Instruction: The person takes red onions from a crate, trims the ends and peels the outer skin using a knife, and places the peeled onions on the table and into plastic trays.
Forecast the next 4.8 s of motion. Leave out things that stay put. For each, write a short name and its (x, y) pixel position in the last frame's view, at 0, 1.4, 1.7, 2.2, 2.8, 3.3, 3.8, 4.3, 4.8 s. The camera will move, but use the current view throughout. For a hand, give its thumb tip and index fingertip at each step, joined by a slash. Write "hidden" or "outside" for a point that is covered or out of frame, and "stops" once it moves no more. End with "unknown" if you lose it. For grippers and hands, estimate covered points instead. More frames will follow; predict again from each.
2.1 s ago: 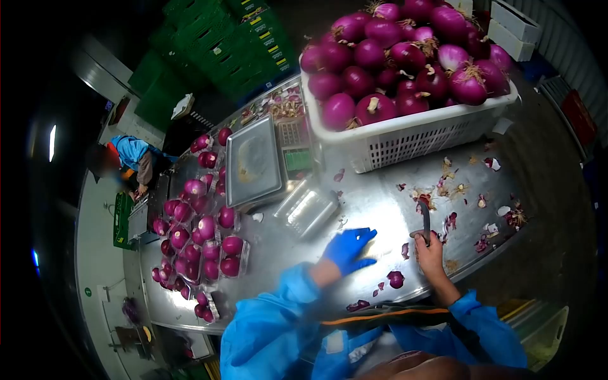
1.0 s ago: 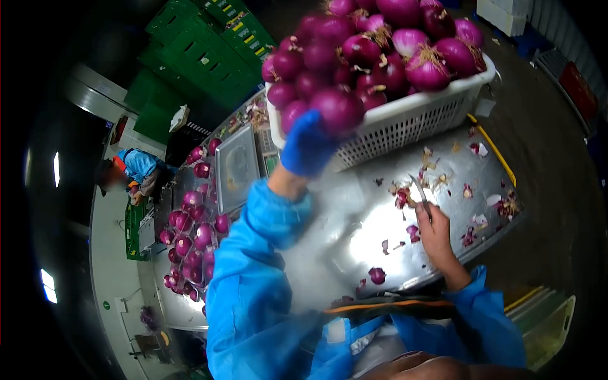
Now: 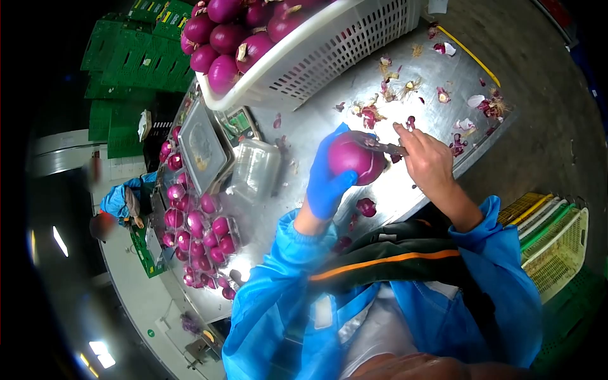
curved paring knife: (388, 148) (378, 139) (364, 161) (394, 132) (381, 137) (368, 146) (392, 132) (397, 141) (501, 62)
red onion: (356, 158) (348, 154) (348, 161) (346, 167) (358, 151) (360, 159) (356, 162) (374, 151) (502, 53)
left hand: (352, 173)/(345, 130) (349, 162)/(354, 141) (361, 176)/(334, 137) (360, 186)/(337, 142) (363, 170)/(343, 132) (371, 176)/(350, 137) (365, 175)/(349, 135) (378, 165)/(366, 129) (389, 112)/(382, 77)
right hand: (408, 146)/(398, 126) (371, 156)/(371, 139) (385, 161)/(376, 146) (406, 147)/(401, 131) (377, 149)/(372, 155) (379, 162)/(376, 140) (389, 138)/(397, 133) (384, 154)/(384, 133) (497, 62)/(511, 52)

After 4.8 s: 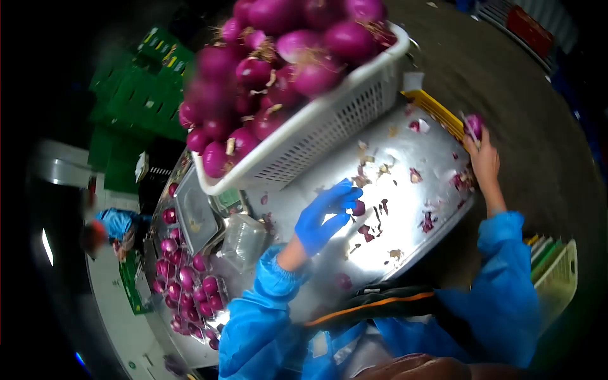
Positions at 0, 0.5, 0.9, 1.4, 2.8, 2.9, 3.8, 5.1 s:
curved paring knife: (471, 136) (405, 183) (415, 182) (331, 234) (344, 253) (347, 254) (362, 240) (317, 241)
red onion: (276, 14) (272, 11) (255, 34) (311, 243) (321, 268) (322, 268) (310, 254) (200, 214)
left hand: (349, 218)/(347, 184) (288, 26)/(244, 0) (274, 37)/(236, 23) (316, 262)/(297, 210) (319, 277)/(317, 241) (322, 277)/(316, 241) (319, 264)/(292, 235) (184, 225)/(179, 228)
right hand: (467, 137)/(482, 123) (403, 193)/(408, 196) (412, 195)/(408, 196) (354, 230)/(344, 221) (362, 248)/(349, 237) (360, 252)/(352, 239) (353, 250)/(354, 232) (316, 254)/(316, 251)

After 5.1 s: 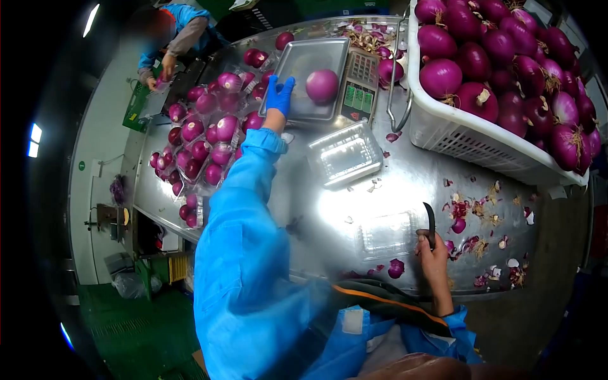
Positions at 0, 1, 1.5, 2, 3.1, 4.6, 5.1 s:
curved paring knife: (431, 228) (433, 229) (431, 230) (428, 234) (481, 260) (473, 262) (491, 260)
red onion: (322, 85) (322, 85) (328, 85) (381, 217) (407, 252) stops
red onion: (570, 147) (570, 147) (570, 147) (570, 147) (567, 158) (467, 255) (472, 267)
left hand: (293, 79)/(276, 76) (317, 71)/(292, 62) (339, 95)/(316, 69) (379, 231)/(380, 190) (562, 162)/(592, 160) (472, 276)/(475, 228) (467, 293)/(500, 249)
right hand: (422, 238)/(419, 234) (425, 237)/(423, 235) (424, 238)/(422, 236) (425, 241)/(422, 241) (475, 267)/(471, 263) (477, 274)/(490, 259) (495, 263)/(475, 255)

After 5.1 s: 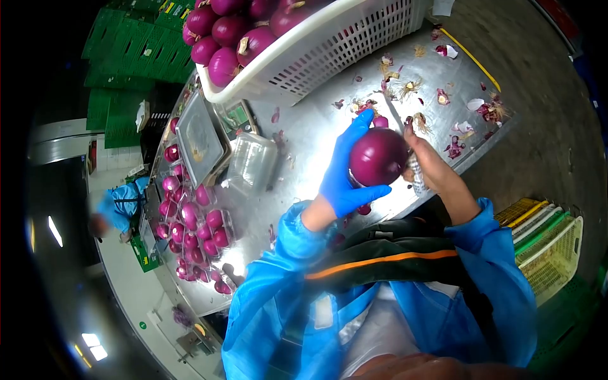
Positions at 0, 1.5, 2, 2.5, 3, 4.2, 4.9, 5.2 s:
curved paring knife: (402, 131) (384, 154) (408, 148) (419, 138) (372, 168) (281, 216) (309, 183) (337, 175)
red onion: (337, 190) (337, 190) (337, 190) (337, 190) (317, 196) (242, 261) (230, 268) (230, 268)
red onion: (378, 157) (363, 158) (361, 156) (393, 146) (356, 188) (248, 239) (240, 265) (240, 265)
clear plastic tray: (347, 187) (347, 187) (347, 187) (347, 187) (347, 187) (253, 248) (237, 267) (237, 267)
left hand: (388, 186)/(364, 120) (374, 181)/(347, 127) (373, 178)/(343, 124) (304, 136)/(287, 113) (316, 202)/(308, 188) (234, 254)/(235, 250) (263, 183)/(262, 177) (256, 177)/(252, 179)
right hand: (405, 130)/(384, 141) (399, 159)/(393, 141) (392, 158)/(394, 132) (410, 145)/(404, 135) (362, 192)/(366, 173) (289, 228)/(286, 224) (309, 198)/(308, 198) (336, 189)/(334, 191)

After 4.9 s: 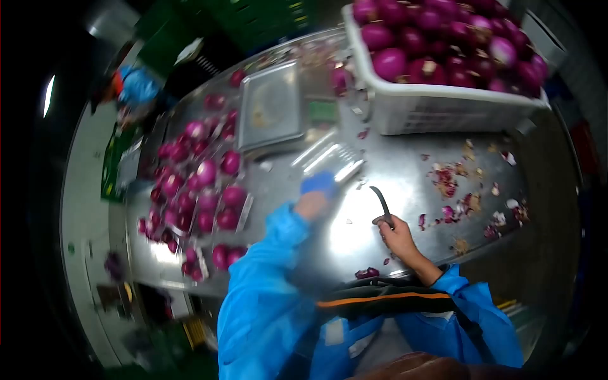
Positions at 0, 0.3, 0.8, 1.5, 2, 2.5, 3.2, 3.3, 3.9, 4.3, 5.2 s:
curved paring knife: (386, 210) (409, 215) (452, 203) (475, 201) (492, 188) (478, 204) (474, 202) (473, 208) (471, 211) (465, 211) (506, 195)
red onion: (502, 51) (502, 51) (502, 51) (512, 52) (489, 170) (491, 204) (472, 204) (472, 206) (452, 209) (466, 222) (466, 222)
clear plastic tray: (331, 165) (328, 159) (390, 218) stops
left hand: (335, 188)/(333, 181) (340, 178)/(330, 178) (435, 170)/(442, 149) (510, 66)/(510, 32) (487, 171)/(476, 143) (482, 230)/(471, 172) (457, 220)/(452, 181) (457, 222)/(449, 183) (430, 230)/(428, 190) (455, 157)/(469, 133) (505, 158)/(492, 121)
right hand: (380, 224)/(375, 223) (404, 226)/(399, 228) (443, 213)/(439, 213) (469, 211)/(466, 209) (495, 205)/(497, 192) (482, 213)/(486, 198) (473, 210)/(462, 211) (474, 216)/(474, 208) (471, 220)/(472, 212) (465, 219)/(465, 210) (504, 200)/(501, 197)

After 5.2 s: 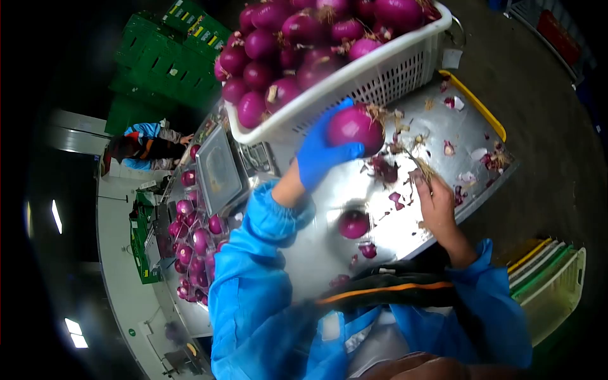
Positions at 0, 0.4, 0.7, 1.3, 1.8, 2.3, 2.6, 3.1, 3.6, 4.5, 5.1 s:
curved paring knife: (421, 171) (397, 197) (424, 188) (394, 197) (419, 177) (387, 209) (395, 206) (396, 197) (408, 204) (376, 209) (293, 232)
red onion: (353, 224) (353, 224) (353, 224) hidden hidden hidden hidden hidden (358, 225) (333, 229) (192, 243)
red onion: (355, 132) (372, 203) (372, 204) (377, 216) (389, 190) (377, 214) (376, 218) (364, 196) (388, 222) (359, 223) (181, 227)
clear plastic tray: (355, 225) (355, 225) (355, 225) (355, 225) (355, 225) (355, 225) (355, 225) (355, 225) (355, 225) (314, 241) (174, 251)
left hand: (361, 148)/(348, 105) (380, 220)/(368, 174) (369, 219)/(374, 181) (355, 208)/(390, 197) (389, 225)/(375, 174) (371, 213)/(381, 192) (367, 217)/(379, 194) (385, 211)/(346, 174) (363, 231)/(363, 207) (326, 220)/(329, 211) (184, 254)/(185, 250)
right hand: (417, 179)/(416, 175) (407, 201)/(403, 184) (429, 197)/(426, 180) (406, 200)/(398, 186) (408, 187)/(399, 191) (406, 208)/(399, 195) (411, 207)/(404, 193) (403, 208)/(404, 190) (395, 221)/(393, 210) (376, 229)/(375, 222) (293, 246)/(295, 240)

